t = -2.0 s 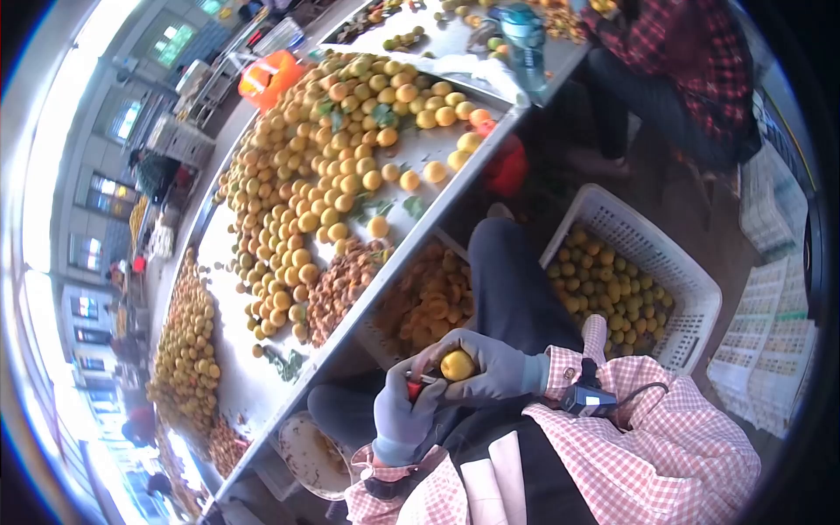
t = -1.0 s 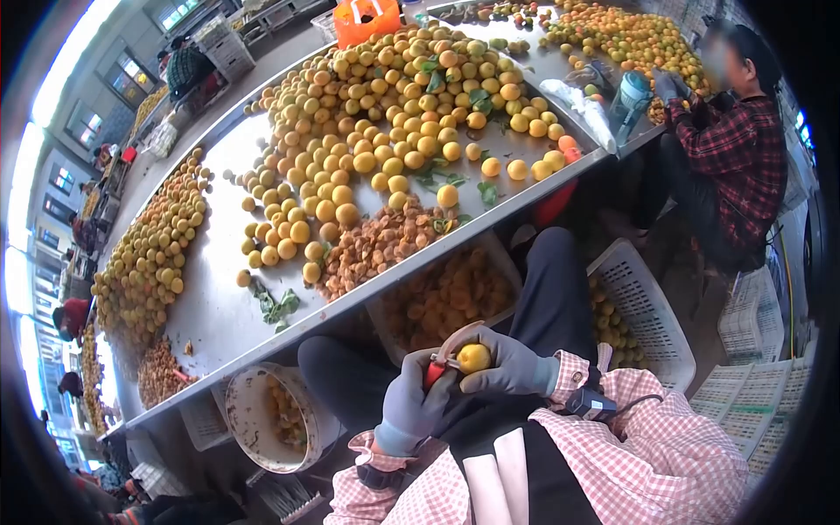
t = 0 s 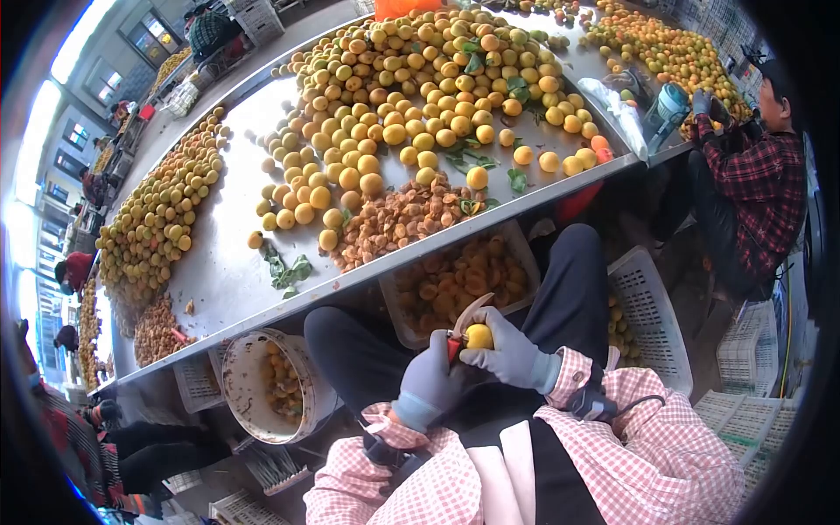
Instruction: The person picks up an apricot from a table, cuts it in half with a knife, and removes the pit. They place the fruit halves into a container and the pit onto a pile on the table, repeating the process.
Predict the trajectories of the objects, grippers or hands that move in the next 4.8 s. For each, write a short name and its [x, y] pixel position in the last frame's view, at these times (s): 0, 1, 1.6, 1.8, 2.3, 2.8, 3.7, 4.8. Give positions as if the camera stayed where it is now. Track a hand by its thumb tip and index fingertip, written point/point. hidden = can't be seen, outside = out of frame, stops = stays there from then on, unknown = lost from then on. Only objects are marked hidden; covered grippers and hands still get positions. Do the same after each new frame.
red-handled curved knife: [457, 337] [449, 362] [453, 349] [446, 343] [443, 346] [445, 340] [445, 326] [410, 353]
yellow apricot: [479, 339] [501, 334] [480, 332] [467, 325] [455, 327] [434, 349] [442, 338] [471, 333]
left hand: [473, 359]/[450, 340] [454, 368]/[446, 339] [447, 357]/[440, 339] [443, 347]/[437, 337] [445, 363]/[432, 348] [439, 359]/[431, 345] [448, 350]/[434, 329] [431, 360]/[420, 332]
right hand: [461, 357]/[466, 325] [494, 360]/[487, 318] [471, 357]/[471, 319] [458, 345]/[457, 305] [448, 341]/[443, 310] [439, 357]/[421, 330] [441, 344]/[427, 316] [455, 360]/[455, 320]

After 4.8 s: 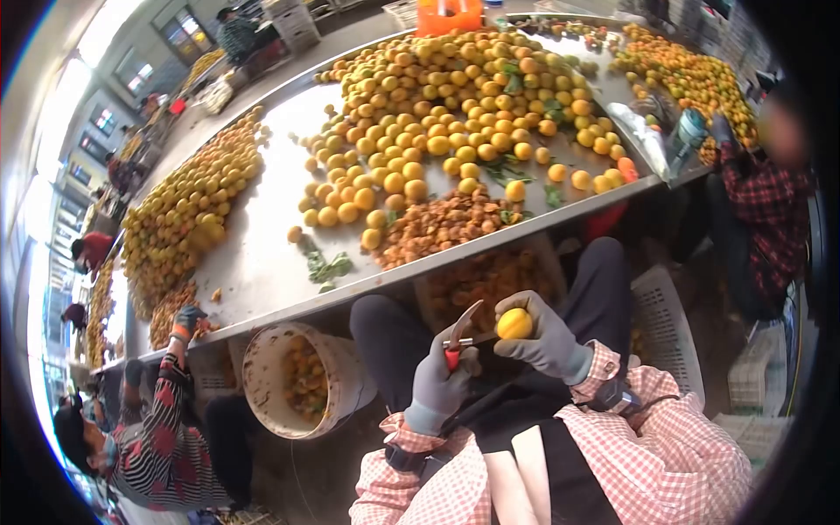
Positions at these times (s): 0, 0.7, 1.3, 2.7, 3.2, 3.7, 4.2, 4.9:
red-handled curved knife: [454, 344] [492, 356] [498, 334] [496, 322] [389, 242] [395, 241] [402, 241] [402, 241]
yellow apricot: [514, 324] [535, 332] [526, 311] [523, 294] [553, 268] [537, 292] [533, 324] [547, 322]
left hand: [474, 351]/[464, 324] [491, 365]/[490, 337] [496, 348]/[495, 328] [492, 343]/[488, 322] [386, 258]/[373, 232] [462, 256]/[437, 204] [558, 340]/[533, 299] [568, 327]/[540, 309]
right hand: [499, 349]/[501, 312] [518, 358]/[518, 321] [514, 332]/[510, 298] [540, 292]/[518, 285] [570, 262]/[541, 258] [543, 279]/[530, 290] [524, 328]/[514, 313] [547, 293]/[540, 304]

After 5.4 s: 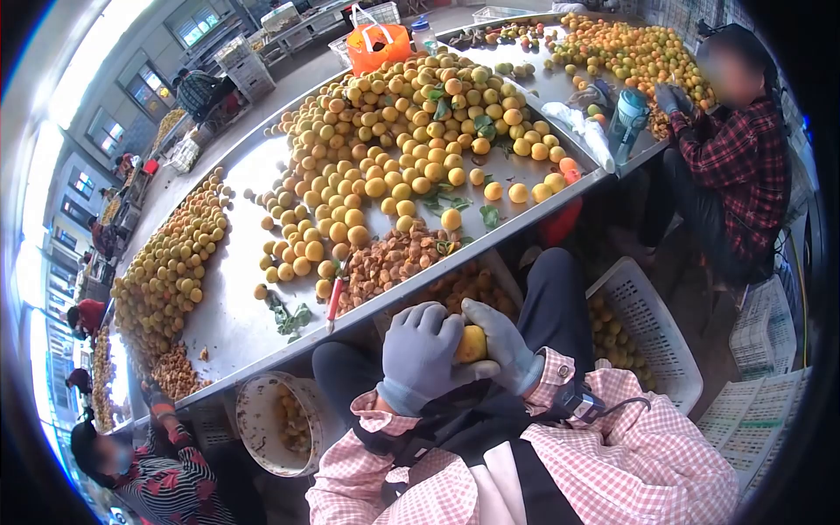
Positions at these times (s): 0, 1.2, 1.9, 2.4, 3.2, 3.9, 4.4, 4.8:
red-handled curved knife: [336, 293] [336, 293] [336, 287] [319, 268] [444, 340] [391, 341] [381, 354] [390, 347]
yellow apricot: [470, 344] [457, 328] [460, 343] [431, 360] [448, 393] [457, 397] [462, 399] [457, 390]
left hand: [496, 366]/[460, 319] [379, 327]/[416, 354] [343, 300]/[317, 288] [333, 295]/[328, 289] [448, 369]/[452, 342] [418, 331]/[420, 315] [392, 354]/[413, 336] [412, 349]/[421, 328]
right hand: [467, 308]/[459, 321] [451, 304]/[450, 294] [458, 328]/[449, 329] [423, 353]/[407, 354] [433, 387]/[422, 373] [453, 384]/[444, 361] [452, 406]/[442, 390] [448, 402]/[442, 389]

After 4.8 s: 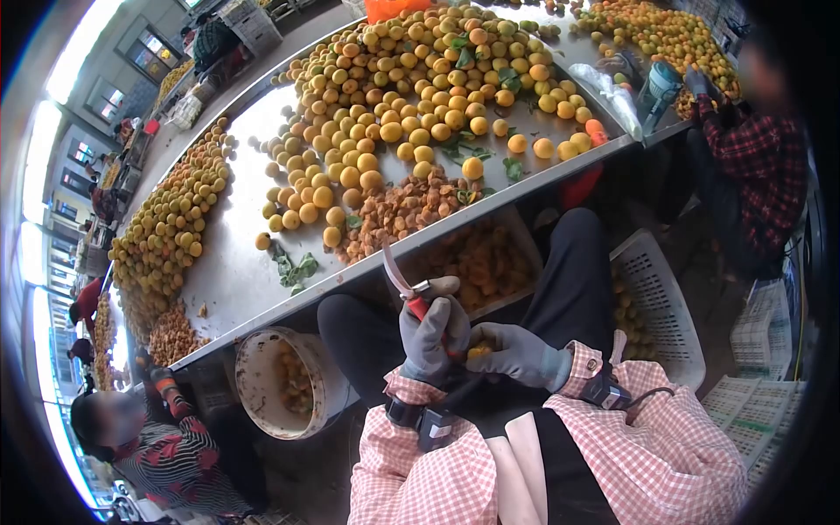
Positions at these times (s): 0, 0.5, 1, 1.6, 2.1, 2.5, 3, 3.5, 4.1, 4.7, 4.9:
red-handled curved knife: [412, 299] [398, 308] [400, 315] [400, 319] [393, 322] [391, 324] [392, 328] [403, 335] [407, 339] [398, 314] [367, 318]
left hand: [436, 302]/[446, 279] [402, 288]/[412, 261] [397, 293]/[414, 268] [392, 298]/[417, 275] [380, 300]/[405, 284] [378, 302]/[401, 287] [385, 304]/[409, 290] [416, 317]/[438, 309] [419, 316]/[442, 311] [398, 282]/[422, 277] [363, 288]/[388, 279]
right hand: [470, 364]/[463, 349] [469, 339]/[463, 333] [467, 362]/[463, 340] [467, 368]/[464, 340] [470, 367]/[461, 336] [471, 364]/[460, 332] [468, 368]/[460, 333] [468, 371]/[459, 354] [465, 379]/[463, 351] [461, 352]/[460, 328] [470, 331]/[459, 328]

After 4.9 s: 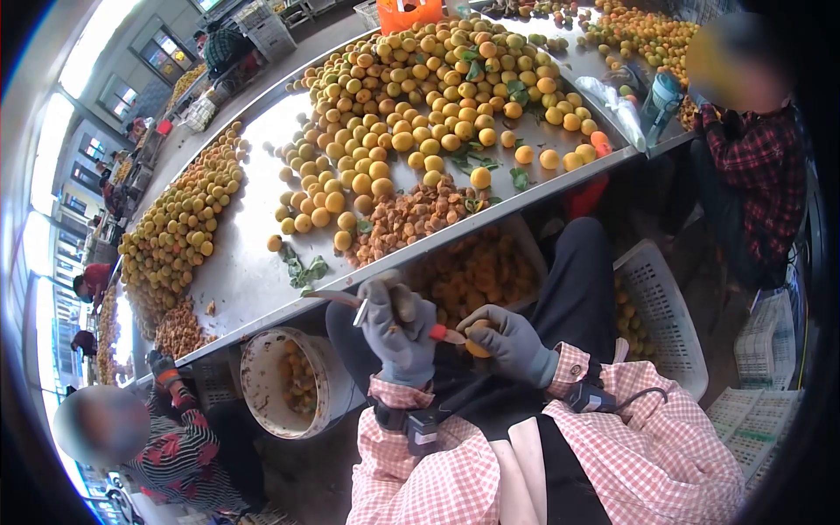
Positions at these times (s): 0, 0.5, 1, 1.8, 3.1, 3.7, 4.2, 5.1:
red-handled curved knife: [375, 310] [371, 324] [378, 310] [404, 305] [474, 305] [487, 347] [485, 325] [486, 349]
yellow apricot: [480, 339] [432, 221] hidden hidden hidden hidden hidden hidden
yellow apricot: hidden hidden hidden [361, 180] [516, 314] [506, 337] [502, 332] [506, 344]
left hand: [372, 284]/[397, 277] [354, 296]/[374, 290] [382, 292]/[395, 291] [418, 303]/[420, 304] [475, 333]/[476, 316] [494, 370]/[495, 351] [488, 352]/[466, 329] [479, 366]/[472, 341]
right hand: [473, 331]/[463, 328] [422, 204]/[419, 199] [473, 270]/[476, 264] [367, 188]/[353, 169] [501, 336]/[500, 301] [492, 354]/[486, 328] [488, 332]/[477, 320] [489, 372]/[488, 335]

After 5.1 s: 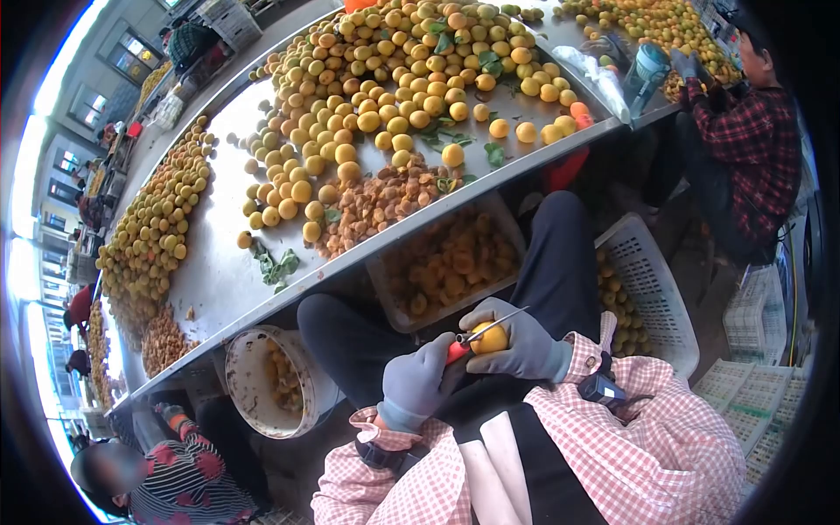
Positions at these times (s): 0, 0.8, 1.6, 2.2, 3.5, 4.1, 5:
red-handled curved knife: [467, 343] [464, 343] [460, 346] [449, 310] [453, 346] [452, 332] [452, 319]
yellow apricot: [488, 339] [485, 336] [488, 336] [480, 304] [480, 324] [475, 301] [468, 297]
left hand: [461, 361]/[452, 335] [475, 370]/[465, 340] [482, 358]/[488, 340] [477, 327]/[456, 308] [470, 353]/[453, 329] [464, 342]/[459, 325] [456, 330]/[445, 327]
right hand: [471, 370]/[468, 330] [473, 367]/[467, 327] [470, 369]/[469, 336] [462, 324]/[462, 299] [465, 356]/[463, 313] [484, 316]/[466, 280] [471, 302]/[466, 275]

